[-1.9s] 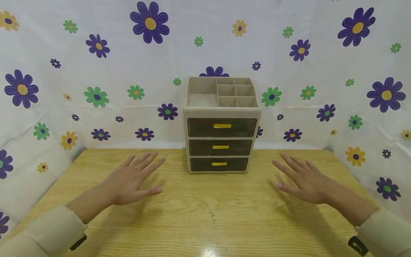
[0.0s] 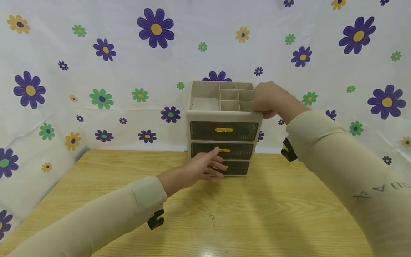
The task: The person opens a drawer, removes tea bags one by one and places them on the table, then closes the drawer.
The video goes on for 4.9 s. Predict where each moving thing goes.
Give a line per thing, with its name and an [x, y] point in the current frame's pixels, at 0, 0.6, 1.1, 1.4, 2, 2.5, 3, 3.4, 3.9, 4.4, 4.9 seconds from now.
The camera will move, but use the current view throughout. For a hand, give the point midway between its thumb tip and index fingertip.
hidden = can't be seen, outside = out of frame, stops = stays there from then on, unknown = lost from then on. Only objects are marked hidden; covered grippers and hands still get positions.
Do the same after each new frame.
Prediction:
smoky translucent drawer with yellow handle: [224, 131] [224, 131] [224, 131] [224, 131] [225, 131] [225, 135] [226, 140] [228, 145] [229, 152] [227, 157] [227, 157]
red and black tea bag: hidden hidden hidden hidden hidden hidden hidden [210, 137] [212, 145] stops
teal and black tea bag: hidden hidden hidden hidden hidden hidden hidden [238, 137] [242, 146] stops
left hand: [214, 153] [215, 149] [215, 150] [212, 147] [216, 129] [217, 133] [219, 143] [221, 150] [222, 160] [219, 165] [211, 134]

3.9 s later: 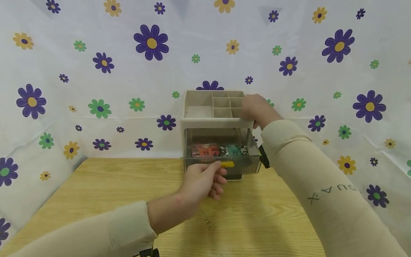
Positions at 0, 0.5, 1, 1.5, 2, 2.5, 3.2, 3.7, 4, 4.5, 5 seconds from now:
red and black tea bag: [205, 151] [207, 153] [207, 153] [207, 153] [211, 152] [211, 151] [206, 139] [183, 126] [165, 125] [142, 151] [140, 190]
left hand: [215, 164] [213, 169] [204, 140] [201, 146] [203, 151] [211, 146] [202, 128] [176, 113] [160, 111] [144, 137] [145, 175]

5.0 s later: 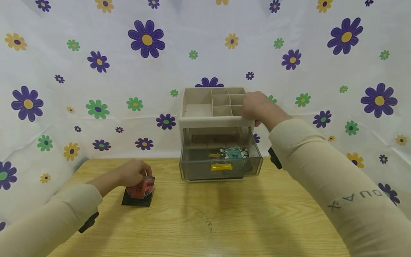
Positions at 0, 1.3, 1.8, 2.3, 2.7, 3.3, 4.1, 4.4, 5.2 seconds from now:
red and black tea bag: [139, 191] [139, 190] [133, 176] [131, 166] [120, 164] stops
left hand: [145, 175] [145, 200] [139, 185] [134, 173] [123, 171] [123, 170] [148, 144] [166, 140] [220, 148]

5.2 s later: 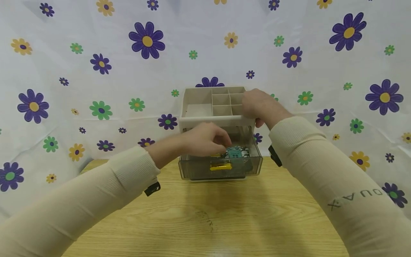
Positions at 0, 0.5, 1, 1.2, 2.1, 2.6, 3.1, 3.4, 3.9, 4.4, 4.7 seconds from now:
teal and black tea bag: [235, 153] [237, 153] [233, 147] [231, 147] [199, 115] [138, 105] [131, 138] [137, 149] [140, 176] [143, 181] [143, 185]
left hand: [220, 147] [227, 150] [223, 142] [222, 139] [181, 109] [126, 101] [125, 131] [136, 139] [143, 163] [143, 167] [139, 162]

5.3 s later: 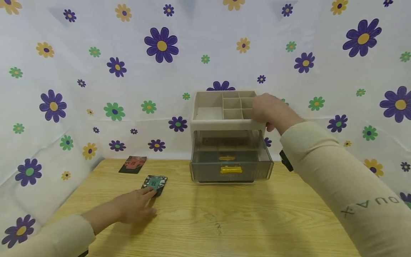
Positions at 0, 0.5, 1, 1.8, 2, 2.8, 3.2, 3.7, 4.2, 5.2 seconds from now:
smoky translucent drawer with yellow handle: [231, 164] [231, 164] [231, 164] [231, 164] [231, 164] [231, 164] [232, 164] [232, 160] [228, 154] [230, 151]
teal and black tea bag: [153, 185] [154, 180] [156, 170] [155, 164] stops
left hand: [153, 196] [156, 192] [159, 181] [159, 168] [160, 162] [197, 158] [215, 168] [217, 161] [212, 153] [215, 150]

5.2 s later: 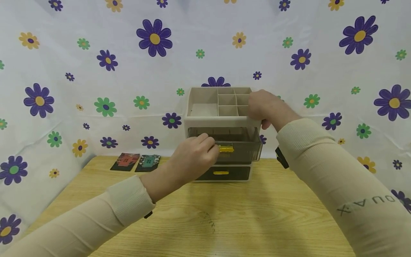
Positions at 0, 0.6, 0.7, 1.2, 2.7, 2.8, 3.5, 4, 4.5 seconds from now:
smoky translucent drawer with yellow handle: [225, 148] [224, 142] [224, 141] [224, 136] stops
smoky translucent drawer with yellow handle: hidden [222, 157] [222, 157] [222, 157] [222, 156] [222, 156] [222, 162] [222, 167] [224, 175]
left hand: [209, 147] [209, 140] [209, 139] [207, 134] [219, 153] [219, 154] [217, 160] [218, 167] [220, 176]

